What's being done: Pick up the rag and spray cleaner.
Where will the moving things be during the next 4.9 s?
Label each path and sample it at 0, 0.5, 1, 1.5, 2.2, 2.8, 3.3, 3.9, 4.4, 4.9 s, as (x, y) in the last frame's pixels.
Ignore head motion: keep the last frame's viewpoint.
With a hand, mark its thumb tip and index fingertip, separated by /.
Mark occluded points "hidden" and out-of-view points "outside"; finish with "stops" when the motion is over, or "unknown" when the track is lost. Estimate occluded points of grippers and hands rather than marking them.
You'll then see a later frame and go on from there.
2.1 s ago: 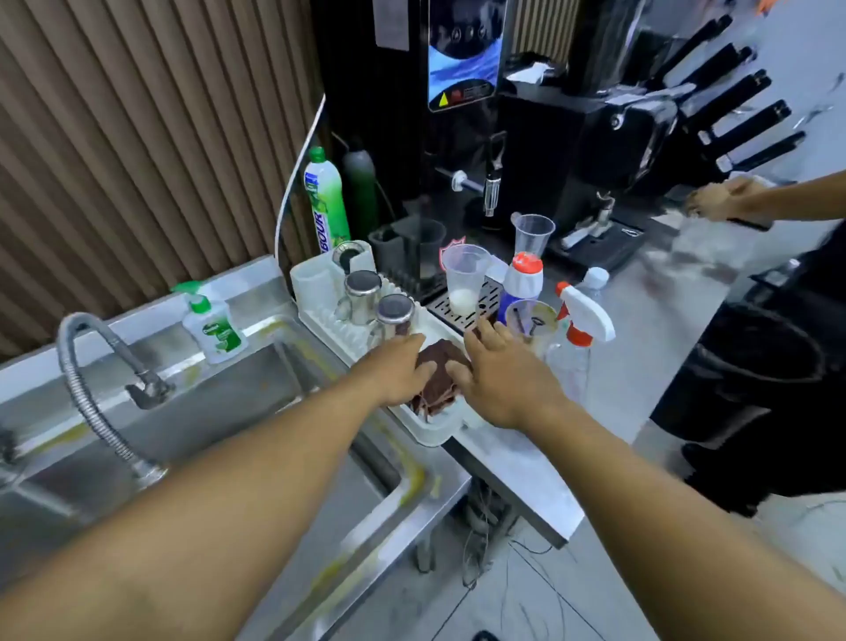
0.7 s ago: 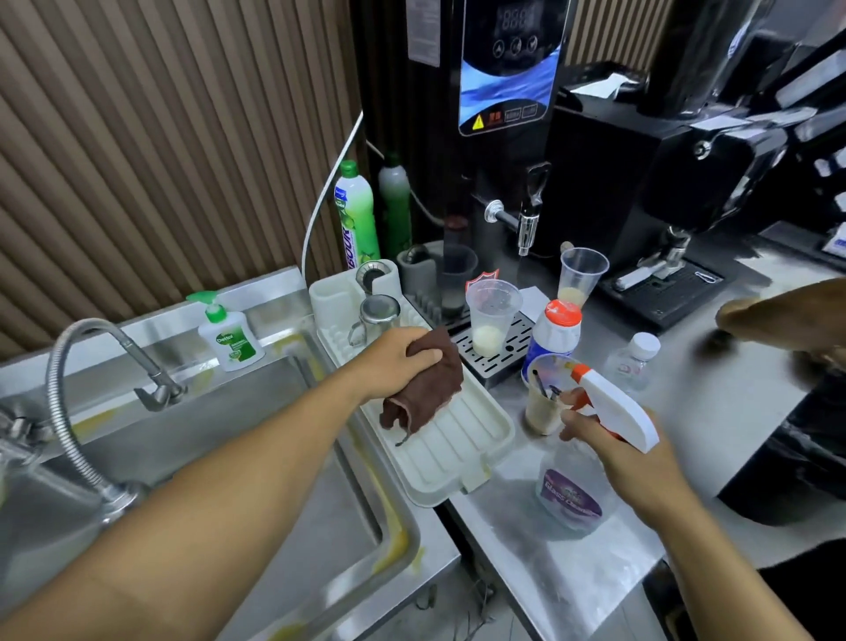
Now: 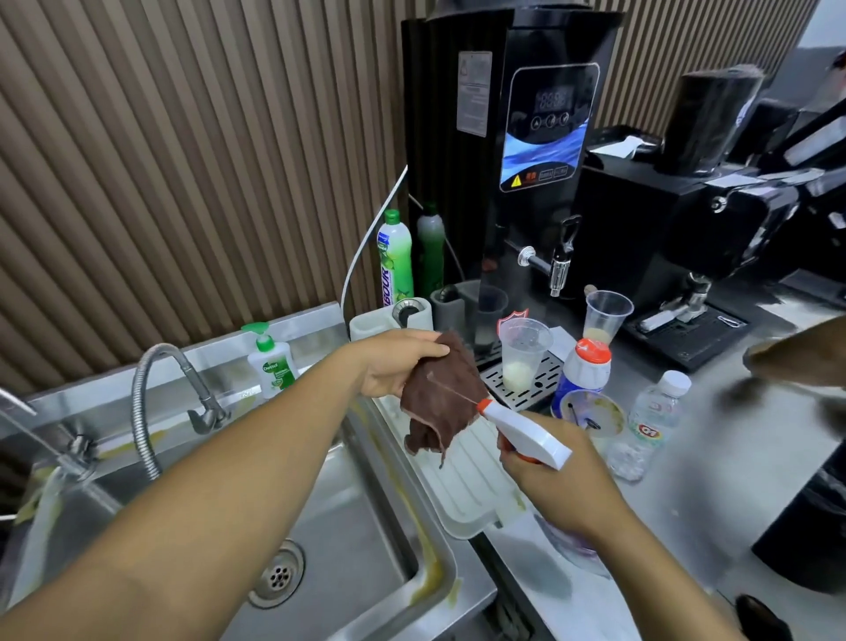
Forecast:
brown cloth rag: (440, 394) (438, 383) (439, 368) (455, 352) (474, 354) (474, 342) (491, 366) (481, 406) (468, 427) (343, 493)
clear spray cleaner bottle with white and orange trigger: (555, 496) (570, 492) (587, 497) (596, 500) (596, 470) (603, 494) (621, 493) (613, 485) (607, 488) (607, 488)
left hand: (446, 352)/(462, 354) (440, 337)/(458, 340) (433, 321)/(453, 320) (447, 303)/(469, 302) (467, 305)/(492, 306) (461, 297)/(480, 298) (478, 321)/(501, 319) (470, 364)/(488, 363) (454, 386)/(472, 380) (356, 425)/(379, 418)
right hand: (512, 456)/(512, 455) (523, 439)/(523, 441) (539, 435)/(536, 432) (551, 439)/(543, 430) (557, 395)/(556, 397) (553, 439)/(558, 443) (603, 438)/(599, 417) (602, 440)/(616, 432) (618, 470)/(654, 459) (351, 430)/(361, 428)

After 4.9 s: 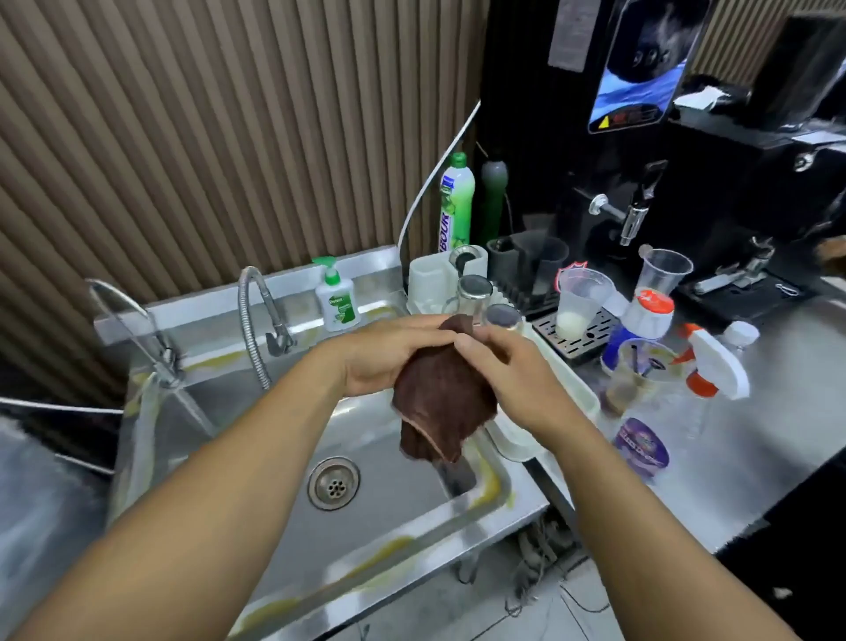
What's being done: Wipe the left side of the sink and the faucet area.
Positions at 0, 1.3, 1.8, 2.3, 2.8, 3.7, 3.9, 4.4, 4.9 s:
brown cloth rag: (443, 394) (154, 440) (214, 385) (215, 373) (192, 329) (123, 308) (135, 306) (211, 295) (190, 297)
flexible metal hose faucet: (246, 291) (246, 291) (309, 252) (311, 254) (313, 265) (327, 275) (329, 276) (328, 274) (337, 275)
left hand: (456, 337)/(473, 335) (119, 425)/(143, 412) (179, 374)/(209, 375) (203, 364)/(202, 360) (180, 324)/(178, 318) (157, 303)/(125, 311) (172, 309)/(147, 307) (239, 308)/(229, 288) (208, 316)/(202, 292)
right hand: (460, 337)/(456, 343) (217, 362)/(238, 361) (365, 244)/(359, 290) (367, 247)/(361, 287) (235, 313)/(275, 284) (266, 317)/(274, 307) (270, 319)/(274, 310) (276, 326)/(276, 317) (279, 325)/(279, 317)

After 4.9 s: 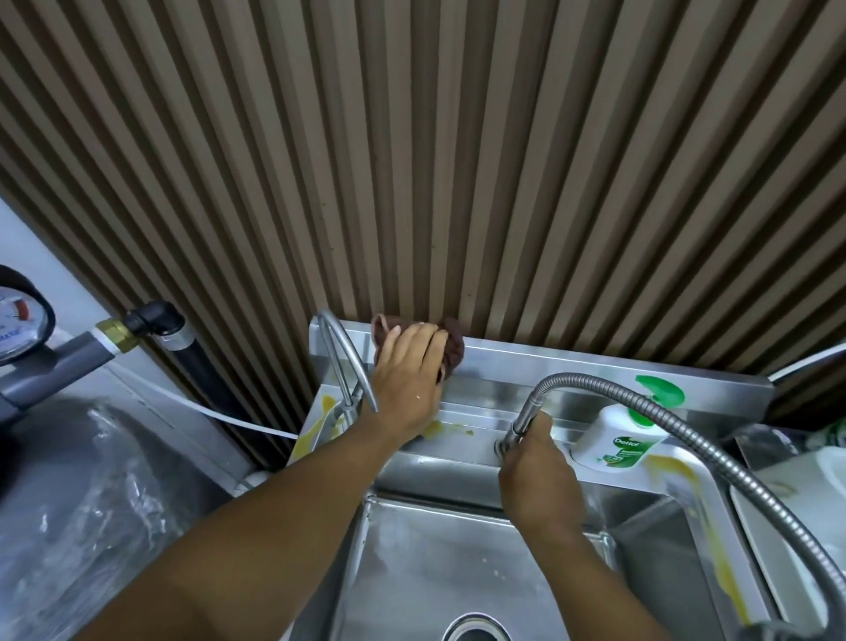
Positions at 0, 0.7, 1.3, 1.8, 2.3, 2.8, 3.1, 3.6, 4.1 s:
brown cloth rag: (423, 337) (409, 369) (384, 364) (388, 377) (455, 423) (393, 413) (435, 427) (403, 412) (454, 423)
flexible metal hose faucet: (668, 420) (664, 417) (671, 423) (647, 402) (649, 402) (658, 404) (639, 390) (646, 389) (628, 370)
left hand: (434, 375)/(439, 334) (406, 414)/(414, 367) (411, 365)/(380, 358) (366, 359)/(369, 359) (476, 474)/(466, 431) (418, 434)/(400, 400) (423, 485)/(451, 438) (427, 455)/(421, 414) (454, 458)/(484, 431)

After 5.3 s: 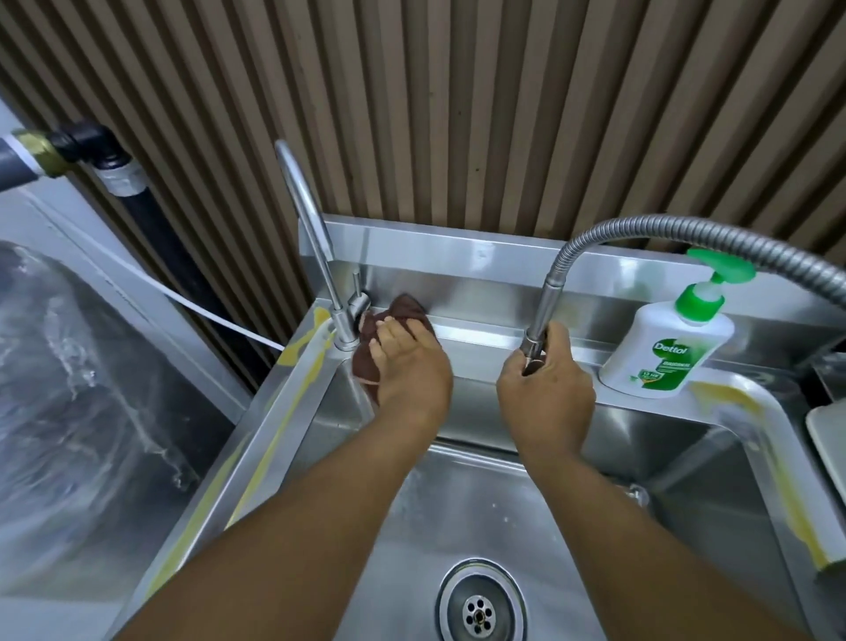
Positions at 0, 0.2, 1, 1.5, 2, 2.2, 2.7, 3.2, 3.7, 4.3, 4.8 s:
brown cloth rag: (390, 337) (455, 348) (458, 344) (435, 341) (389, 330) (412, 334) (409, 333) (447, 357) (458, 352) (410, 425) (426, 399)
flexible metal hose faucet: (687, 229) (677, 227) (664, 228) (667, 222) (677, 224) (676, 222) (663, 220) (661, 219) (661, 219) (654, 217) (654, 212)
left hand: (415, 355)/(401, 313) (479, 374)/(492, 333) (469, 395)/(485, 369) (466, 364)/(471, 323) (401, 373)/(404, 310) (442, 361)/(434, 312) (390, 374)/(437, 328) (444, 402)/(471, 356) (476, 389)/(496, 347) (404, 407)/(406, 391) (407, 393)/(405, 369)

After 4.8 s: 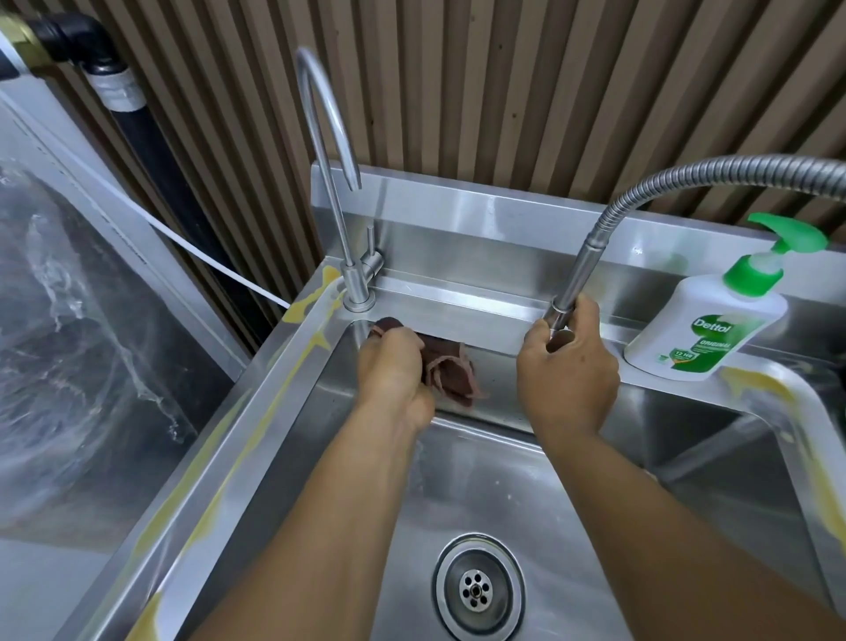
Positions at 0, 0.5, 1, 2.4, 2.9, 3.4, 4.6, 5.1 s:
brown cloth rag: (439, 366) (469, 410) (452, 393) (401, 376) (243, 222) (331, 268) (337, 282) (326, 303)
flexible metal hose faucet: (714, 171) (708, 172) (715, 174) (686, 180) (582, 201) stops
left hand: (419, 359)/(419, 334) (453, 397)/(473, 380) (433, 381)/(447, 367) (388, 358)/(394, 329) (244, 242)/(263, 226) (359, 309)/(342, 255) (369, 327)/(352, 280) (357, 340)/(333, 301)
right hand: (542, 320)/(562, 297) (545, 321)/(564, 299) (545, 320)/(563, 301) (545, 320)/(558, 305) (498, 328)/(595, 297) (390, 376)/(411, 300) (410, 362)/(407, 298) (411, 359)/(406, 297)

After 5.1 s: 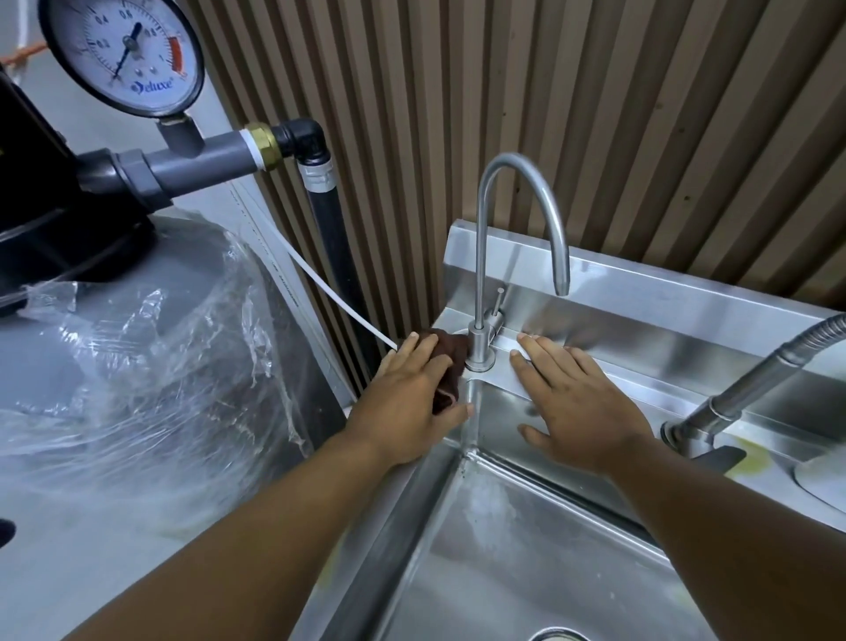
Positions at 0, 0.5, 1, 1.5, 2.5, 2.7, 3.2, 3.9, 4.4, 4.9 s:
brown cloth rag: (447, 359) (440, 342) (441, 317) (425, 377) (420, 313) (451, 205) (458, 319) (430, 350) (393, 431) (386, 443)
left hand: (475, 403)/(451, 356) (508, 423)/(454, 326) (509, 405)/(442, 314) (468, 441)/(446, 355) (397, 286)/(416, 309) (465, 230)/(478, 223) (446, 346)/(467, 321) (480, 427)/(453, 338) (441, 532)/(408, 428) (445, 551)/(406, 424)

